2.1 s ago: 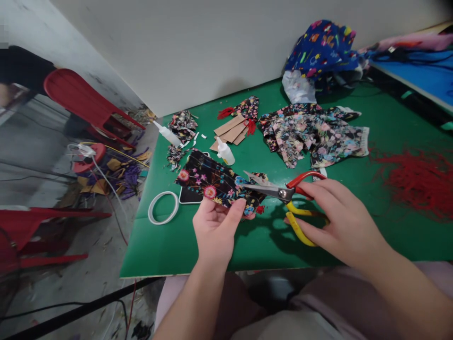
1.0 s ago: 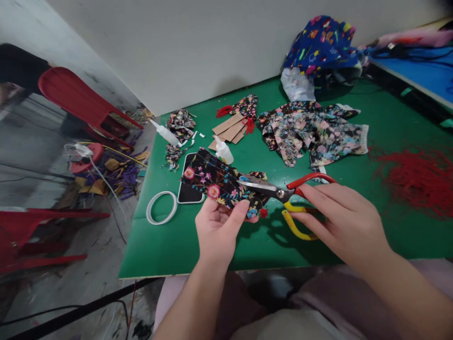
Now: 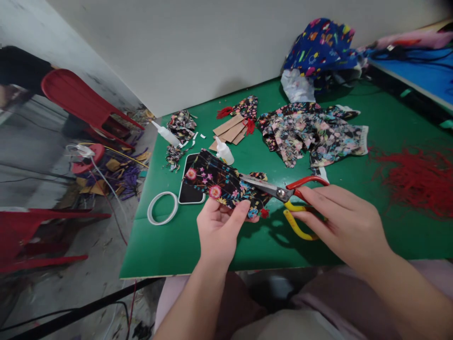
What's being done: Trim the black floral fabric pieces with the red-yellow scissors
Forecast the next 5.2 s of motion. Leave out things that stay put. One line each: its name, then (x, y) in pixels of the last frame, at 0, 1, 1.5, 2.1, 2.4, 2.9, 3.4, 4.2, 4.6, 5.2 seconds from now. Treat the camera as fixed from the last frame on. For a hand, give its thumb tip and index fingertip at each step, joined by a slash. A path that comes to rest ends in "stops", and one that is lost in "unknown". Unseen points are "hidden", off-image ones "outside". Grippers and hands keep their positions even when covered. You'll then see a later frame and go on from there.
red-yellow scissors: (282, 194) (284, 196) (284, 194) (285, 193) (285, 193) (285, 192) (291, 190) (283, 195) stops
black floral fabric piece with red tassel: (225, 184) (237, 189) (238, 188) (240, 188) (241, 188) (241, 190) (235, 186) (241, 188) stops
left hand: (248, 202)/(239, 195) (261, 207)/(251, 204) (262, 207)/(254, 205) (264, 208)/(256, 206) (264, 208)/(256, 206) (265, 209)/(258, 205) (258, 208)/(250, 202) (263, 209)/(256, 205) stops
right hand: (295, 208)/(295, 195) (296, 212)/(297, 190) (297, 212)/(300, 194) (295, 210)/(300, 189) (295, 209)/(300, 191) (296, 209)/(300, 193) (292, 216)/(297, 187) stops

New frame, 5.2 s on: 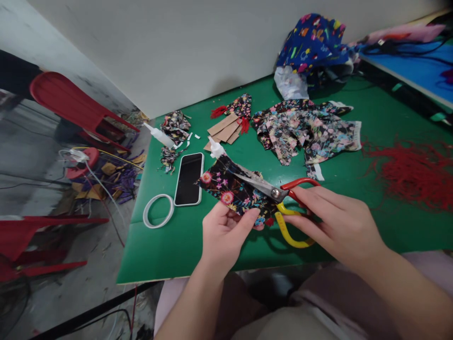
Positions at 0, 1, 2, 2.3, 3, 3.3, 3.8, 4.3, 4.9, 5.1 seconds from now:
red-yellow scissors: (277, 194) (279, 191) (279, 191) (279, 191) (316, 194) (309, 214) (304, 221) (298, 225) stops
black floral fabric piece with red tassel: (235, 189) (237, 189) (240, 192) (241, 192) (232, 203) (234, 216) (241, 219) stops
left hand: (259, 209)/(250, 208) (260, 212)/(253, 209) (262, 214)/(256, 209) (263, 213)/(257, 209) (225, 204)/(230, 187) (233, 212)/(241, 195) (239, 214)/(244, 199) (240, 215)/(248, 201) stops
right hand: (287, 215)/(290, 194) (289, 214)/(290, 186) (290, 212)/(292, 190) (290, 211)/(292, 192) (326, 212)/(325, 184) (326, 216)/(318, 204) (320, 222)/(313, 208) (315, 225)/(307, 213) (314, 226)/(306, 216) (315, 226)/(305, 217)

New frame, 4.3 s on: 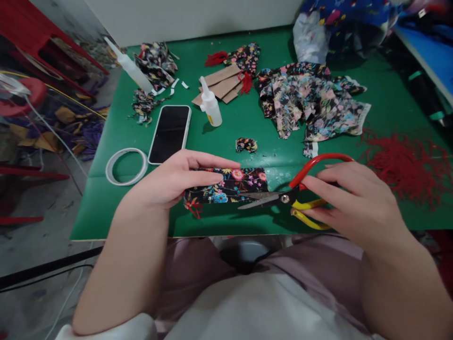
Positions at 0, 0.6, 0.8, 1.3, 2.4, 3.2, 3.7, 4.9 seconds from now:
right hand: (303, 200)/(299, 186) (301, 200)/(297, 189) (302, 201)/(295, 190) (299, 209)/(301, 183) (297, 199)/(294, 186) (296, 202)/(291, 188) (296, 201)/(292, 190) (294, 208)/(300, 187)

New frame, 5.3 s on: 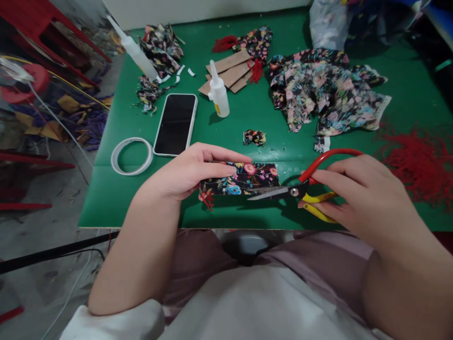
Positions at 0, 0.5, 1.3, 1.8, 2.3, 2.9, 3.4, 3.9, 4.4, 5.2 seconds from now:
red-yellow scissors: (296, 192) (288, 193) (286, 194) (286, 195) (286, 196) (291, 193) (283, 196) (279, 197) (278, 197) (298, 192)
black floral fabric piece with red tassel: (239, 178) (241, 181) (242, 182) (243, 183) (244, 183) (239, 181) (245, 182) (245, 184) (247, 185) (240, 180)
left hand: (240, 172)/(253, 161) (241, 175)/(255, 164) (244, 176)/(256, 165) (244, 177)/(257, 165) (246, 177)/(258, 166) (241, 174)/(254, 163) (246, 178)/(260, 167) (248, 180)/(262, 168) (250, 181)/(263, 170) (239, 174)/(252, 161)
right hand: (309, 195)/(309, 181) (303, 194)/(301, 184) (302, 194)/(301, 185) (302, 192)/(302, 184) (300, 194)/(302, 186) (304, 196)/(307, 181) (298, 198)/(294, 186) (293, 200)/(290, 186) (296, 198)/(291, 188) (305, 200)/(309, 181)

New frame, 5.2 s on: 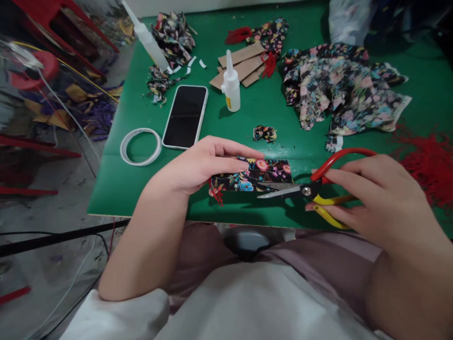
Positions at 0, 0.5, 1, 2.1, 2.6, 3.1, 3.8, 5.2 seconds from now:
red-yellow scissors: (308, 191) (295, 194) (291, 196) (300, 192) (291, 194) (289, 194) (287, 190) (282, 193)
black floral fabric piece with red tassel: (251, 175) (255, 177) (257, 180) (255, 177) (256, 179) (257, 179) (258, 175) (260, 179)
left hand: (251, 169)/(264, 157) (258, 172)/(271, 161) (260, 175)/(272, 164) (256, 171)/(268, 160) (259, 174)/(274, 163) (261, 174)/(275, 163) (263, 170)/(275, 159) (267, 175)/(277, 164)
right hand: (315, 199)/(321, 180) (303, 203)/(306, 184) (303, 201)/(304, 186) (308, 198)/(313, 181) (303, 201)/(302, 183) (306, 194)/(303, 185) (301, 195)/(299, 181) (296, 197)/(295, 185)

